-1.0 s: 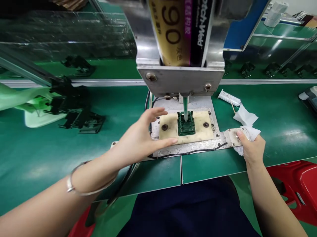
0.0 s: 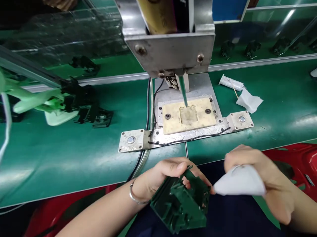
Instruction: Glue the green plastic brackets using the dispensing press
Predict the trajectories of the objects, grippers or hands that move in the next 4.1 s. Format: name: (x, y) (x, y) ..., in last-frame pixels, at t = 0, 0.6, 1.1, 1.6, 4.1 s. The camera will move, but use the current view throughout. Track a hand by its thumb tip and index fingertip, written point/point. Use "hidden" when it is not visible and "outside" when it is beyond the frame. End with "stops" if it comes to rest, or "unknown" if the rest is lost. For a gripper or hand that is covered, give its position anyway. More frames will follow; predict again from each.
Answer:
green plastic bracket: (181, 203) (189, 180) (189, 178) (194, 201) (188, 175)
white wiping cloth: (240, 182) (265, 96) (294, 120) (213, 177) (308, 110)
crumpled white tissue: (249, 101) (246, 102) (258, 118) (222, 212) (271, 110)
left hand: (188, 170)/(206, 190) (180, 186)/(191, 156) (191, 197)/(195, 150) (196, 229)/(205, 176) (199, 199)/(175, 151)
right hand: (273, 205)/(229, 190) (247, 98)/(255, 101) (256, 124)/(267, 119) (235, 203)/(236, 220) (271, 108)/(278, 112)

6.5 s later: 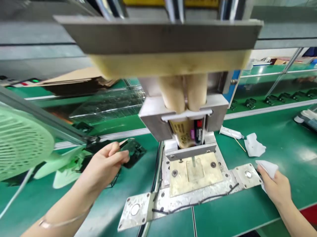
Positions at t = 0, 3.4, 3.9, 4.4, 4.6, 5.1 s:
white wiping cloth: (267, 171) (253, 168) (258, 169) (264, 170) (266, 171) (271, 173)
right hand: (258, 166)/(258, 166) (243, 165)/(241, 162) (249, 163)/(244, 160) (252, 163)/(252, 161) (256, 163)/(256, 163) (260, 164)/(264, 166)

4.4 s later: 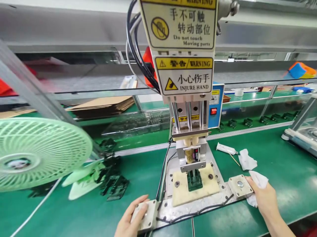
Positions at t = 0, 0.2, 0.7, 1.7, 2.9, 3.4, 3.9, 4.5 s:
green plastic bracket: (194, 180) (194, 180) (194, 180) (196, 176) outside outside outside outside
white wiping cloth: (258, 183) (259, 183) (261, 183) (261, 182) hidden outside outside outside
left hand: (145, 200)/(146, 197) (148, 201)/(146, 198) (152, 202)/(146, 200) (198, 184)/(193, 171) outside/(197, 220) unknown
right hand: (246, 176)/(248, 176) (249, 175)/(251, 178) (250, 174)/(256, 178) (249, 174)/(254, 175) unknown

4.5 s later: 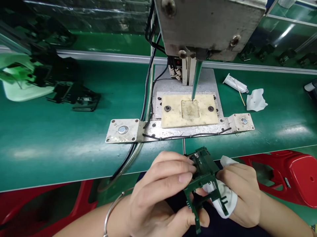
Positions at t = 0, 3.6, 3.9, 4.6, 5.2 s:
green plastic bracket: hidden (121, 94) (113, 89) (189, 104) (190, 108)
white wiping cloth: (224, 192) (258, 126) (257, 126) (257, 124) (251, 125)
left hand: (211, 220)/(192, 180) (132, 103)/(129, 89) (119, 98)/(110, 81) (194, 114)/(185, 98) (130, 118)/(132, 120)
right hand: (219, 187)/(217, 201) (248, 120)/(254, 132) unknown

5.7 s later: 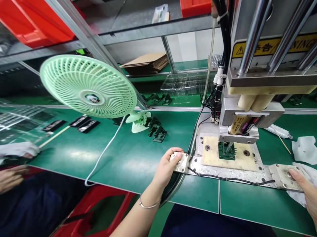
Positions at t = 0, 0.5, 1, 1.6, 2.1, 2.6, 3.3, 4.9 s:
white wiping cloth: (306, 180) (304, 180) (303, 175) (306, 176) (307, 176) (309, 176) (314, 177) hidden

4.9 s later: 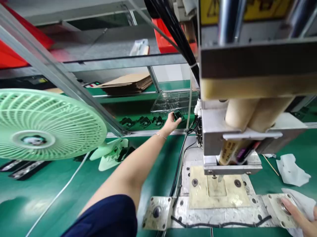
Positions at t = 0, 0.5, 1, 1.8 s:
green plastic bracket: (158, 121) (162, 134) (171, 161) (218, 185)

